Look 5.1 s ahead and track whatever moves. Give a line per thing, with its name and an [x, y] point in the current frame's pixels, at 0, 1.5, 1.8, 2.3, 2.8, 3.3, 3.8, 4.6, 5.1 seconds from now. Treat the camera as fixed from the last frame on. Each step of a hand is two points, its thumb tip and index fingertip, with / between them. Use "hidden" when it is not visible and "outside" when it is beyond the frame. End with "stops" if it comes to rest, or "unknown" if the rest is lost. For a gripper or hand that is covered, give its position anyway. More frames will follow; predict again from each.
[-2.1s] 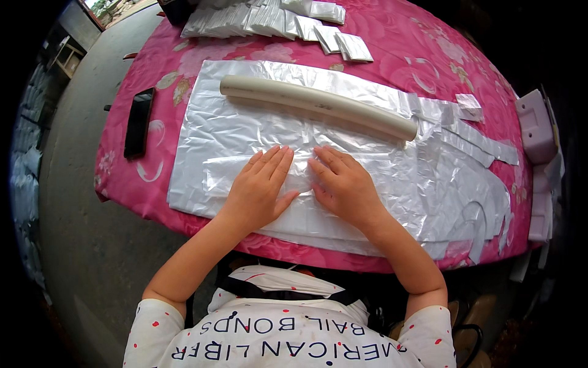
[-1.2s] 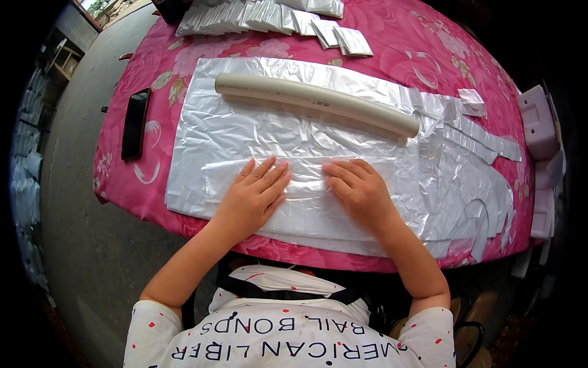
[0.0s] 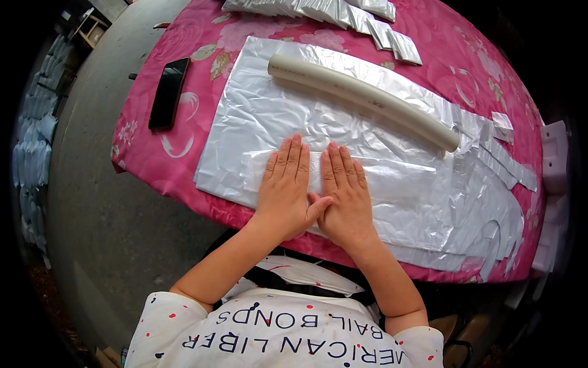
beige plastic pipe: [367, 95] [367, 95] [367, 95] [367, 95] [367, 95] [369, 145] [327, 115] [326, 94] [326, 94]
translucent white plastic bag: [335, 178] [345, 179] [342, 177] [346, 189] [346, 177] [349, 183] [336, 177] [331, 203] [336, 154]
left hand: [331, 199]/[302, 145] [292, 206]/[273, 149] [289, 201]/[267, 148] [286, 239]/[265, 194] [281, 258]/[323, 228] [311, 243]/[341, 227] [319, 250]/[345, 239] [309, 230]/[326, 204] [327, 203]/[328, 156]
right hand: [315, 193]/[326, 153] [343, 167]/[363, 131] [376, 158]/[394, 128] [366, 206]/[383, 177] [391, 137]/[399, 108] [414, 172]/[418, 143] [373, 130]/[368, 100] [345, 219]/[338, 203] [345, 171]/[350, 185]

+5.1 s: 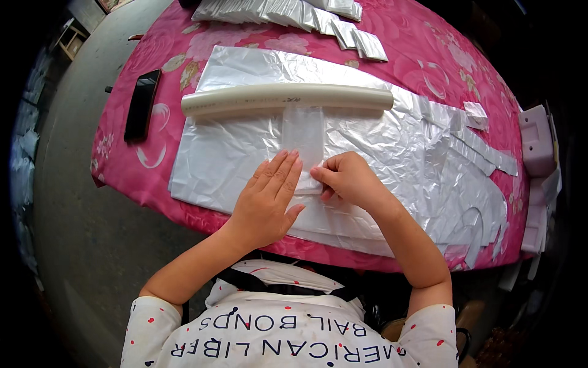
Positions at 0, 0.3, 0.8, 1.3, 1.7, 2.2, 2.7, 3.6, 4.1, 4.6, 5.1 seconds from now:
beige plastic pipe: [288, 96] [288, 96] [288, 96] [288, 96] [288, 96] [288, 96] [288, 96] [288, 96] [308, 121] [400, 184] [404, 186]
translucent white plastic bag: [302, 155] [307, 153] [309, 157] [304, 180] [306, 173] [314, 179] [282, 188] [378, 50] [385, 50] stops
translucent white plastic bag: hidden hidden hidden hidden hidden hidden [327, 153] [327, 153] [327, 153] [353, 158] [353, 158]
left hand: [297, 203]/[293, 157] [297, 204]/[299, 162] [286, 185]/[299, 164] [286, 199]/[288, 167] [293, 173]/[281, 127] [323, 197]/[299, 137] [244, 247]/[251, 244] [258, 246]/[260, 229] [298, 226]/[306, 191] [381, 249]/[399, 204] unknown
right hand: [313, 171]/[319, 184] [315, 185]/[325, 159] [328, 179]/[311, 158] [322, 188]/[316, 180] [315, 162]/[323, 178] [327, 183]/[334, 177] [248, 204]/[245, 164] [383, 52]/[392, 51] [363, 171]/[367, 141] [422, 201]/[432, 177] [453, 196]/[462, 180]

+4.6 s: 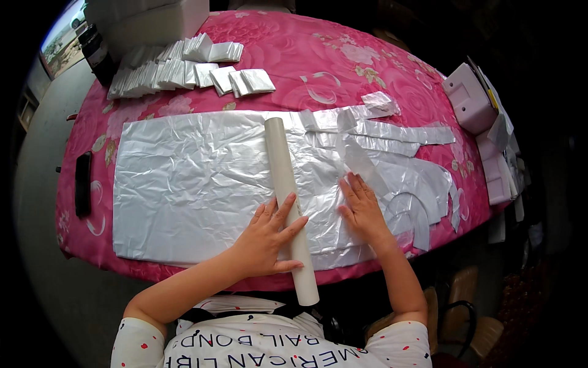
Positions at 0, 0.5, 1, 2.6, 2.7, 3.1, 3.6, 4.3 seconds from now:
translucent white plastic bag: [262, 189] [261, 189] [263, 188] [239, 191] [238, 192] [218, 198] [202, 193] [207, 192]
right hand: [340, 208]/[343, 181] [373, 191]/[380, 172] [397, 188]/[400, 173] [275, 278]/[282, 264] [275, 280]/[283, 266] [292, 284]/[307, 276] [294, 284]/[306, 275] [291, 216]/[304, 221]

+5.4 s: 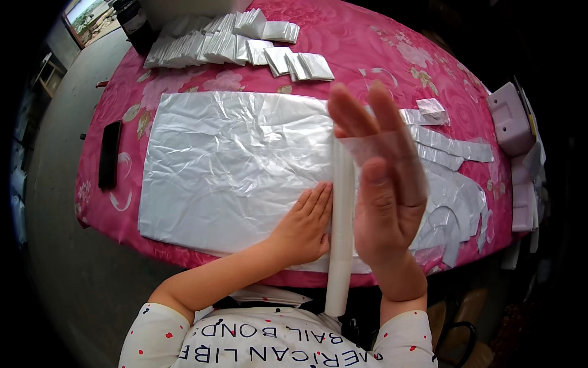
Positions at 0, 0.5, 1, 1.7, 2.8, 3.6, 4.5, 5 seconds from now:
beige plastic pipe: [343, 207] [343, 207] [343, 207] [340, 201] [263, 216] [174, 208] [147, 179] [193, 154]
translucent white plastic bag: [246, 175] [244, 174] [247, 179] [250, 178] [217, 186] [182, 181] [167, 155] [205, 137]
left hand: [327, 232]/[332, 193] [304, 229]/[299, 190] [213, 221]/[184, 185] [326, 152]/[324, 119] [185, 230]/[172, 196] [170, 261]/[154, 228] [162, 305]/[196, 274] [213, 268]/[207, 251]
right hand: [366, 168]/[369, 90] [212, 245]/[184, 197] [270, 219]/[272, 159] [333, 220]/[337, 181] [269, 261]/[251, 216] [191, 229]/[175, 198] [158, 179]/[137, 162] [190, 206]/[199, 183]

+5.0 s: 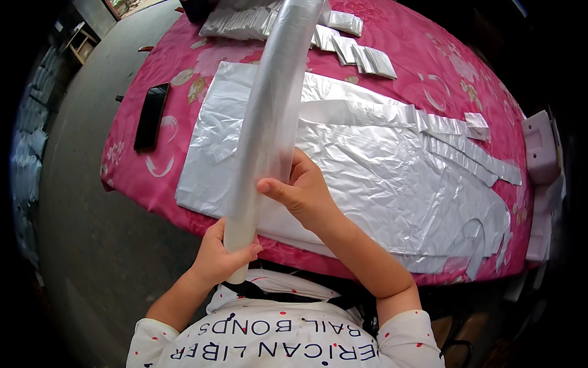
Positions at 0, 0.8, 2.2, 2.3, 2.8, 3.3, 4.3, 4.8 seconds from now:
beige plastic pipe: [266, 124] [309, 136] [288, 222] [287, 223] [285, 224] [285, 223] [284, 225] [285, 228]
translucent white plastic bag: [274, 110] [315, 127] [307, 204] [307, 203] [304, 204] [303, 204] [304, 205] [305, 208]
left hand: [259, 249]/[254, 230] [249, 260]/[282, 234] [259, 265]/[258, 265] [257, 266]/[258, 267] [257, 266]/[258, 266] [256, 267]/[258, 268] stops
right hand: [255, 179]/[261, 157] [293, 235]/[282, 205] [292, 212]/[295, 211] [312, 186]/[314, 187] [360, 141]/[355, 145] [352, 142]/[355, 148] [366, 134]/[364, 144] [361, 155]/[357, 158]

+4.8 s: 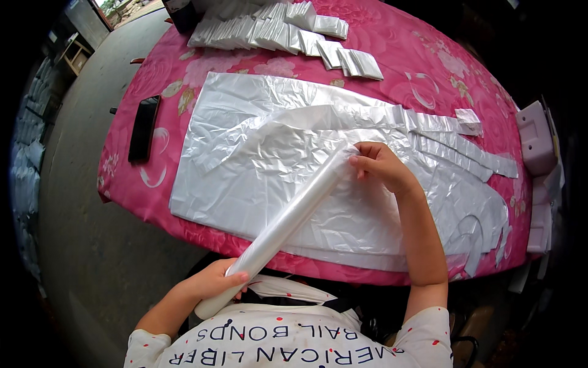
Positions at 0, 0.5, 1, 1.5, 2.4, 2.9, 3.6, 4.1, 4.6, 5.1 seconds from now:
beige plastic pipe: [278, 234] [278, 235] [278, 234] [271, 244] [306, 196] [304, 195] [372, 145] [322, 215] [330, 117] [327, 123]
translucent white plastic bag: [296, 213] [296, 214] [294, 214] [318, 197] [321, 184] [324, 179] [324, 181] [324, 175] [322, 182] [321, 183]
left hand: [248, 276]/[253, 274] [250, 283]/[253, 273] [251, 286]/[253, 272] [243, 282]/[247, 275] [288, 202]/[301, 178] [298, 278]/[317, 233] [307, 281]/[322, 240] [309, 266]/[325, 242] [308, 270]/[326, 250] [286, 270]/[303, 261]
right hand: [349, 159]/[345, 161] [345, 152]/[345, 165] [338, 158]/[341, 169] [371, 133]/[369, 143] [359, 119]/[358, 125] [360, 117]/[361, 119] [398, 187]/[401, 155] [364, 234]/[351, 206] [364, 140]/[352, 112] [340, 232]/[310, 214]

